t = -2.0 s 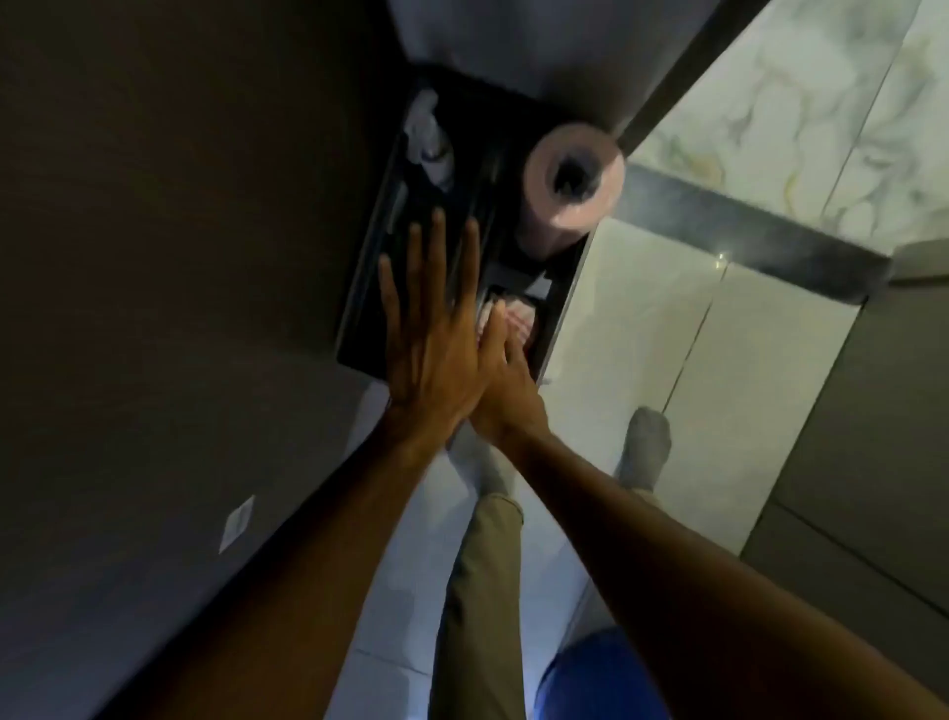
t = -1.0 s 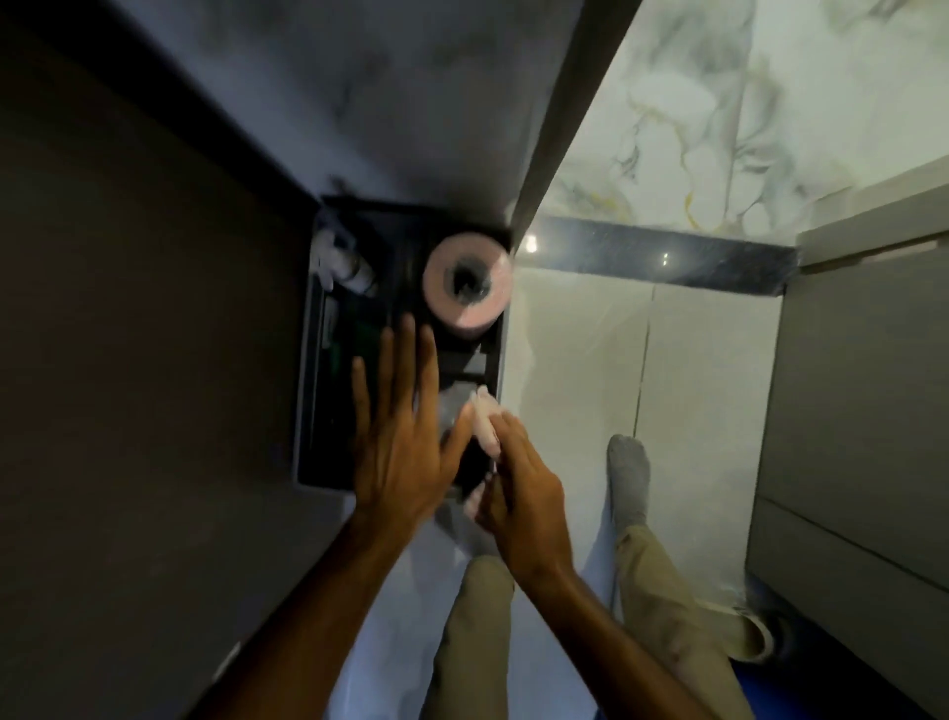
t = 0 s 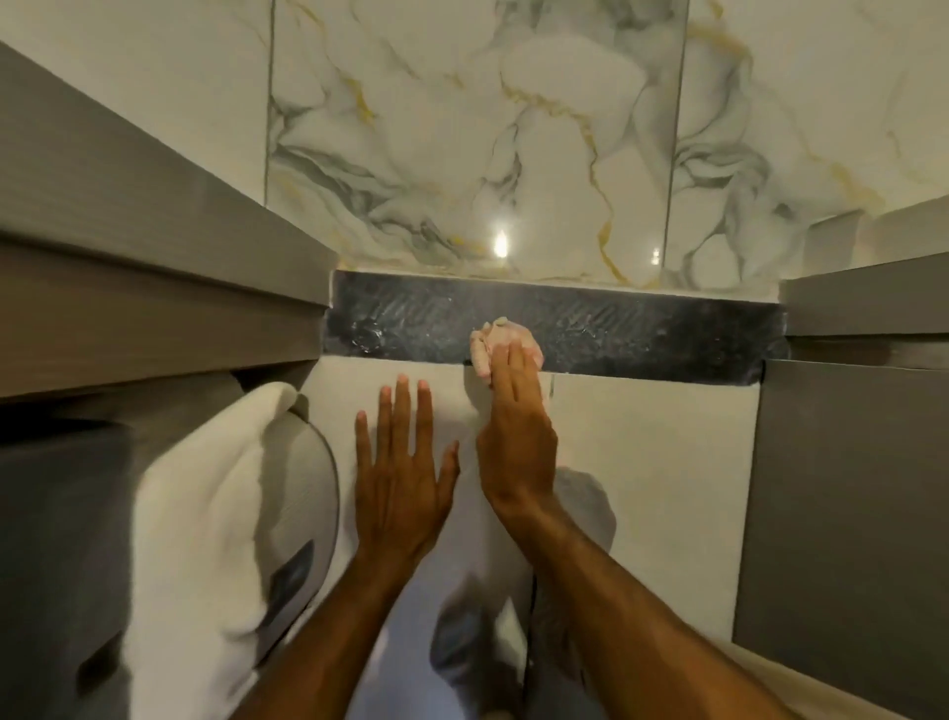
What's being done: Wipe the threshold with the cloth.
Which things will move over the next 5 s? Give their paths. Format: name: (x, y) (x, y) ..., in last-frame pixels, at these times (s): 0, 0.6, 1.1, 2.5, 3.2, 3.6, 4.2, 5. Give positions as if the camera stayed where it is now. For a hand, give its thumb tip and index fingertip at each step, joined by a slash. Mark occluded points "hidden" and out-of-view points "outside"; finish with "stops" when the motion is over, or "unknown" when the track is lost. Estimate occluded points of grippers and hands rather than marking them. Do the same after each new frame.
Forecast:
pink checked cloth: (506, 347) (456, 342) (413, 285) (360, 296) (500, 321) (526, 338) (550, 292) (673, 296)
left hand: (455, 446)/(418, 393) (429, 432)/(410, 391) (419, 424)/(388, 391) (410, 433)/(368, 406) (426, 434)/(394, 395) (451, 424)/(423, 382) (494, 418)/(471, 372) (528, 418)/(514, 368)
right hand: (491, 397)/(509, 341) (440, 376)/(462, 338) (393, 327)/(408, 279) (367, 346)/(360, 293) (485, 354)/(501, 309) (513, 372)/(525, 329) (532, 325)/(558, 281) (647, 309)/(695, 279)

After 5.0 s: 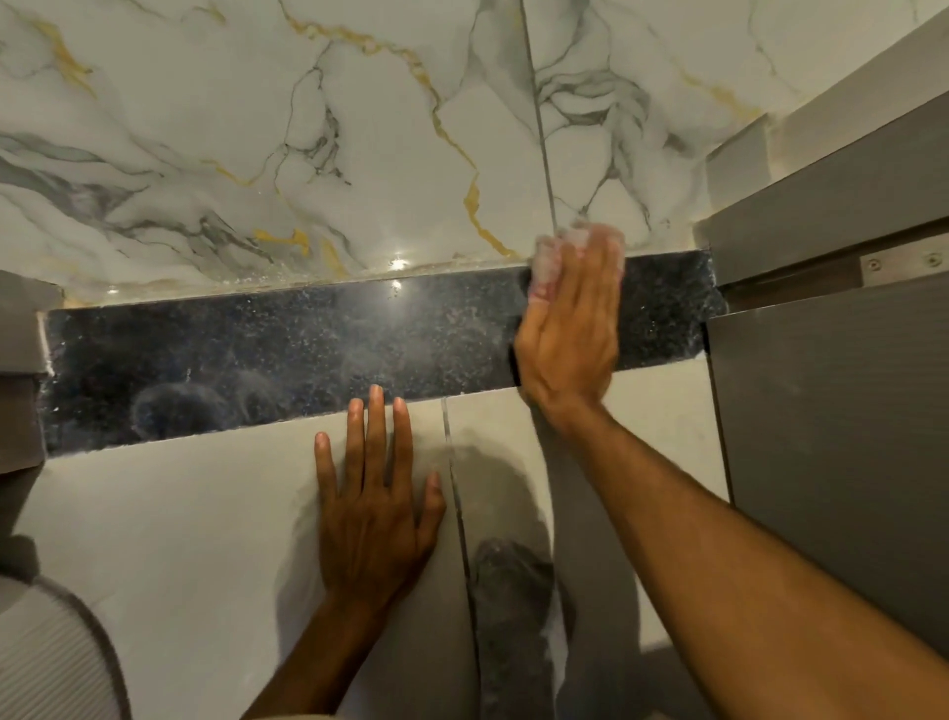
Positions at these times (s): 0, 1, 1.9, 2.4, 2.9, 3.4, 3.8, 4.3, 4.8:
pink checked cloth: (574, 258) (534, 255) (400, 229) (197, 254) (81, 276) (94, 371) (74, 370) (185, 419) (367, 310)
left hand: (424, 469)/(386, 402) (442, 468)/(406, 402) (370, 496)/(314, 441) (293, 534)/(223, 493) (246, 555)/(158, 533) (229, 569)/(138, 555) (233, 568)/(140, 553) (241, 574)/(150, 554) (292, 531)/(220, 491)
right hand: (546, 282)/(595, 231) (515, 290)/(539, 225) (348, 277)/(365, 202) (189, 297)/(189, 215) (103, 345)/(89, 261) (124, 445)/(83, 369) (85, 449)/(49, 372) (217, 470)/(185, 399) (356, 366)/(354, 294)

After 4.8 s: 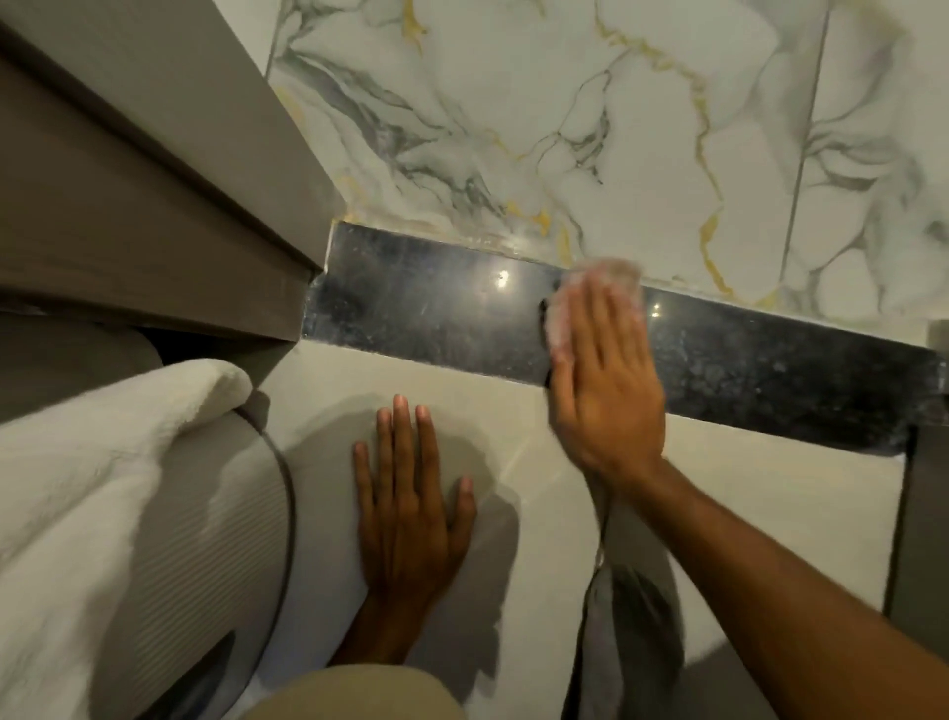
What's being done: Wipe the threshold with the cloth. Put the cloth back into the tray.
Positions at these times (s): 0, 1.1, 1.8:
pink checked cloth: (593, 303) (636, 448) hidden
left hand: (453, 474)/(409, 416) outside/(221, 545) unknown
right hand: (563, 349)/(585, 284) (675, 546)/(646, 363) unknown

